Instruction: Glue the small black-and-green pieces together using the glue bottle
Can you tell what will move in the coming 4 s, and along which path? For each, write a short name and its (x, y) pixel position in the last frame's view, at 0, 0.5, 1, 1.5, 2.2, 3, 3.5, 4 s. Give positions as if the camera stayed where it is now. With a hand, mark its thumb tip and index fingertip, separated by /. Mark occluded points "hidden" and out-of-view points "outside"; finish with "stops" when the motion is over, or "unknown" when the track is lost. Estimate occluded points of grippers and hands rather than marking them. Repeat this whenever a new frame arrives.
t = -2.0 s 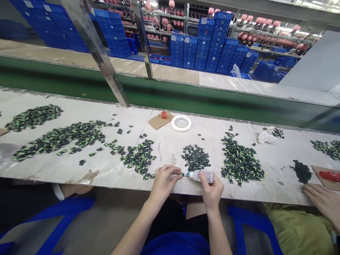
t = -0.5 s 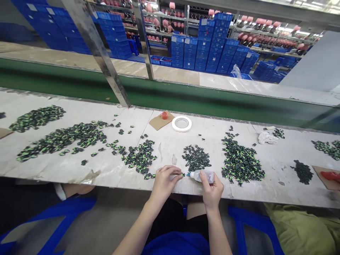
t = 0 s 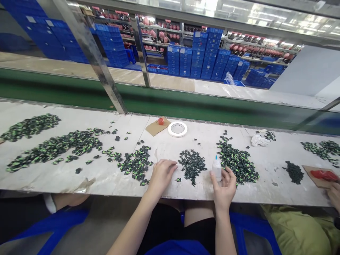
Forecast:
white glue bottle with blue nozzle: (217, 169) (216, 175) (212, 174) stops
small black-and-green piece: (178, 180) (178, 180) (179, 180) (179, 180) (187, 181) (190, 182) (194, 184) (195, 187)
small black piece: hidden hidden hidden (185, 179) (190, 179) (192, 182) hidden hidden
left hand: (176, 166)/(179, 165) (175, 163)/(178, 165) (180, 173)/(184, 174) (177, 180)/(181, 180) (186, 182)/(189, 179) (189, 185)/(191, 183) (190, 184)/(194, 184) (192, 187)/(197, 188)
right hand: (212, 172)/(224, 168) (207, 173)/(217, 168) (191, 183)/(192, 179) (187, 179)/(185, 180) (190, 181)/(190, 181) (190, 186)/(192, 177) (196, 186)/(199, 174) (195, 189)/(197, 177)

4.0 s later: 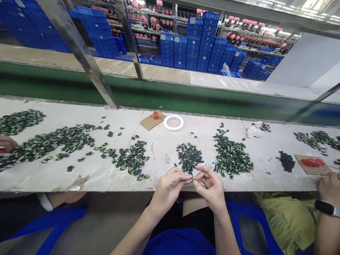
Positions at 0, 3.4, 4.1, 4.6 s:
white glue bottle with blue nozzle: (211, 165) (202, 178) (193, 173) (191, 172)
left hand: (189, 179)/(194, 180) (171, 178)/(170, 173) (173, 170)/(175, 169) (173, 170)/(175, 169)
right hand: (192, 181)/(194, 169) (195, 176)/(197, 171) (191, 171)/(193, 171) (189, 170)/(191, 171)

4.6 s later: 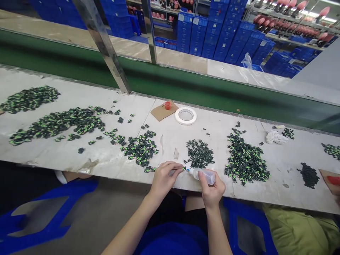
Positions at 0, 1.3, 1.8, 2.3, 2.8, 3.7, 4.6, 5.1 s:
white glue bottle with blue nozzle: (202, 175) (204, 175) (222, 168) (217, 168) stops
small black-and-green piece: (184, 168) (184, 169) (185, 169) (183, 169) (185, 170) (193, 181) (198, 185) (199, 189)
left hand: (182, 168)/(183, 168) (182, 168)/(183, 168) (183, 168)/(184, 166) (185, 171)/(188, 169) (182, 171)/(186, 171) (191, 179)/(195, 181) (195, 185)/(200, 185) (196, 190)/(200, 189)
right hand: (200, 172)/(201, 172) (201, 170)/(203, 178) (216, 166)/(229, 170) (205, 181)/(207, 178) (205, 180)/(200, 180) (196, 182)/(192, 179) (199, 187)/(200, 178) (200, 193)/(203, 178)

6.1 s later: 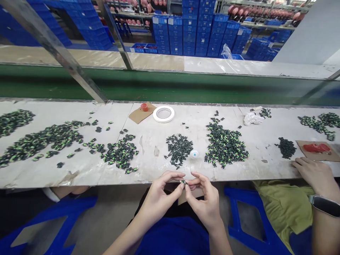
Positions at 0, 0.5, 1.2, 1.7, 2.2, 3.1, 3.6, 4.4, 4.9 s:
white glue bottle with blue nozzle: (194, 155) (194, 155) (194, 155) (203, 140) (200, 144) (195, 148) (191, 143) (187, 137) (187, 139)
crumpled white tissue: (253, 119) (253, 119) (254, 118) (251, 119) (259, 115) (208, 137) (205, 138) (199, 138) (201, 137)
small black-and-green piece: (183, 183) (203, 181) hidden hidden hidden hidden hidden hidden hidden
left hand: (183, 184)/(185, 177) (201, 184)/(199, 170) (199, 161)/(197, 152) (201, 144)/(199, 140) (208, 151)/(199, 142) (205, 156)/(206, 141) (195, 150)/(193, 132) (190, 144)/(189, 131) (189, 143)/(190, 150)
right hand: (187, 186)/(190, 174) (206, 185)/(212, 173) (247, 119)/(258, 111) (245, 121)/(247, 119) (265, 111)/(266, 111) (214, 138)/(208, 131) (209, 136)/(201, 133) (203, 135)/(198, 133) (205, 135)/(201, 134)

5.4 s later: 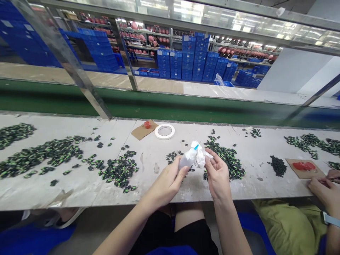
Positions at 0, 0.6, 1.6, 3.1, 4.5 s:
white glue bottle with blue nozzle: (188, 159) (183, 157) (186, 162) (186, 159) (182, 165)
crumpled white tissue: (199, 156) (197, 157) (198, 153) (199, 153) (196, 164)
left hand: (188, 164)/(189, 166) (185, 163)/(182, 154) (185, 165)/(191, 164) (184, 165)/(183, 155) (181, 172)/(181, 154)
right hand: (204, 155)/(204, 149) (202, 156)/(203, 149) (201, 152)/(204, 146) (198, 154)/(208, 151) (198, 165)/(208, 162)

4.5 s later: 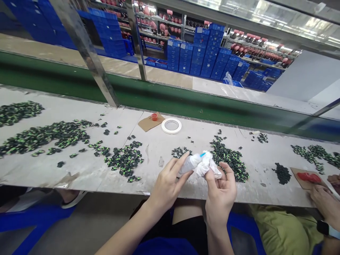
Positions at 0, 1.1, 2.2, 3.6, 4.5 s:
white glue bottle with blue nozzle: (190, 164) (170, 161) (152, 166) (159, 169) (151, 184)
crumpled white tissue: (205, 164) (243, 127) (234, 128) stops
left hand: (190, 170)/(190, 152) (167, 161)/(178, 164) (145, 163)/(164, 162) (157, 170)/(170, 166) (144, 182)/(171, 173)
right hand: (209, 166)/(218, 163) (244, 131)/(246, 128) (196, 132)/(198, 133) (182, 138)/(182, 138) (194, 156)/(191, 160)

